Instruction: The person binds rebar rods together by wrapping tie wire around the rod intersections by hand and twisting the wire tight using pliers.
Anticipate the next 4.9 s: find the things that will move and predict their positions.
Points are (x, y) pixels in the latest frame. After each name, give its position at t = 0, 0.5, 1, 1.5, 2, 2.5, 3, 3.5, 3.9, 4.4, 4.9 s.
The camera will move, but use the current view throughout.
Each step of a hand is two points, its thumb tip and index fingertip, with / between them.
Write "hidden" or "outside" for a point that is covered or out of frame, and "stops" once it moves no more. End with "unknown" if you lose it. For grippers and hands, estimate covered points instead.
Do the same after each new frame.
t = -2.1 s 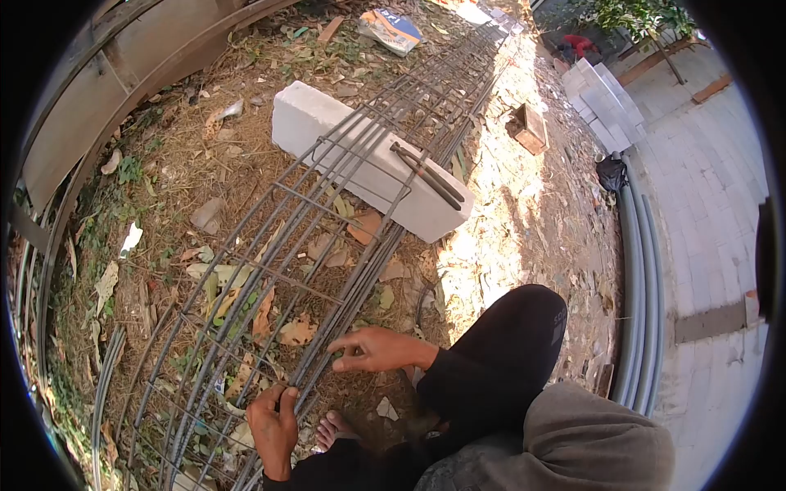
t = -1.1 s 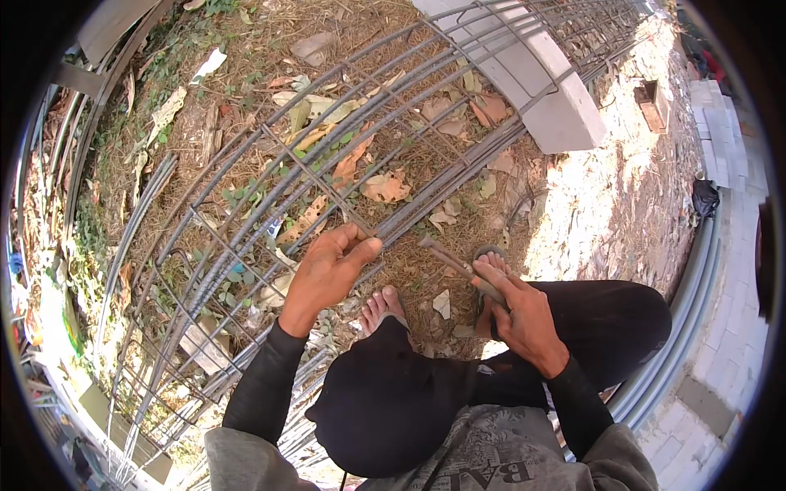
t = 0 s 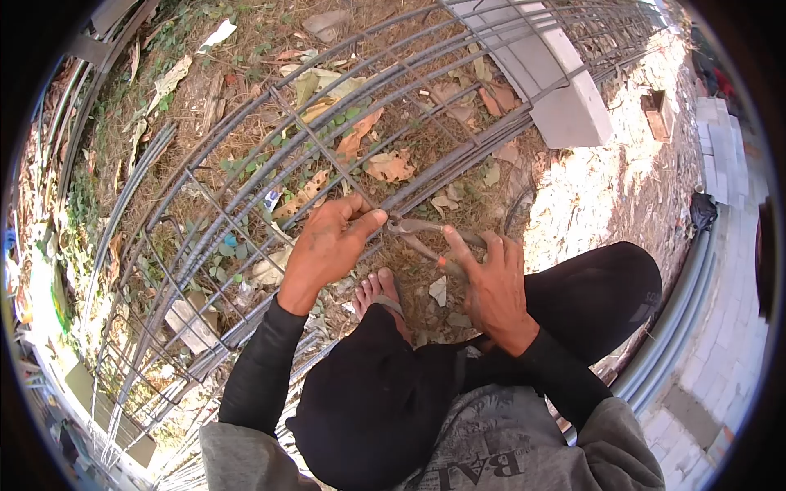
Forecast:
long-handled steel pincer pliers: (434, 242) (429, 262) (424, 266) (424, 259) (407, 263) (444, 254) (453, 258) (428, 260) hidden hidden hidden
left hand: (384, 218)/(367, 228) (378, 212)/(361, 232) (380, 212)/(360, 228) (382, 214)/(363, 228) (378, 216)/(364, 225) (374, 215)/(357, 230) (406, 208)/(391, 206) (378, 222)/(368, 218) stops
right hand: (474, 273)/(450, 231) (440, 309)/(433, 270) (442, 298)/(422, 309) (433, 284)/(432, 260) (400, 296)/(408, 282) (458, 292)/(475, 252) (458, 292)/(458, 273) (457, 293)/(471, 248) (458, 284)/(471, 248) (457, 300)/(449, 287) (450, 276)/(461, 236)

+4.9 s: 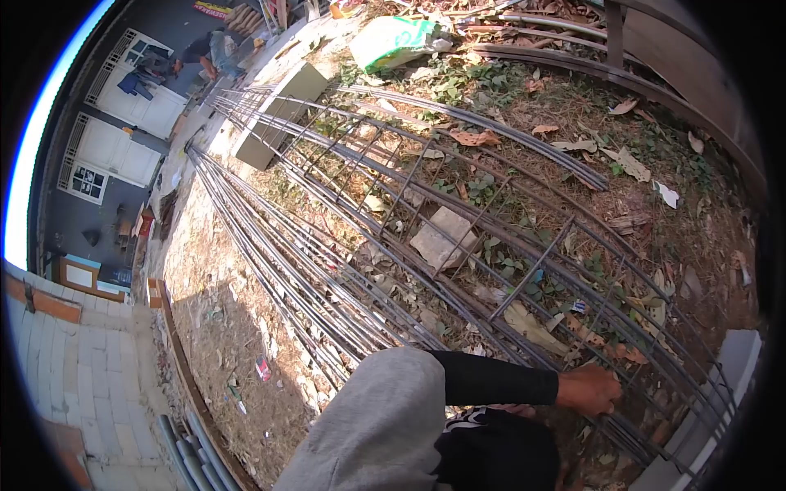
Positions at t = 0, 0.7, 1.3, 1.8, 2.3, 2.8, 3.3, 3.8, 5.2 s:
long-handled steel pincer pliers: hidden (585, 445) (559, 455) hidden hidden hidden (585, 481) (583, 486) hidden
curved bundle of tie wire: (578, 483) (578, 483) (578, 483) (578, 483) (578, 483) (578, 483) (589, 483) (595, 476) hidden
left hand: (605, 411)/(600, 402) (607, 408)/(600, 398) (622, 403)/(604, 397) (609, 409)/(596, 400) (614, 410)/(598, 403) (621, 413)/(612, 390) (624, 405)/(638, 379) (628, 382)/(624, 361) (561, 485)/(522, 447)
right hand: (571, 465)/(593, 460) (570, 459)/(580, 452) (549, 472)/(533, 460) unknown

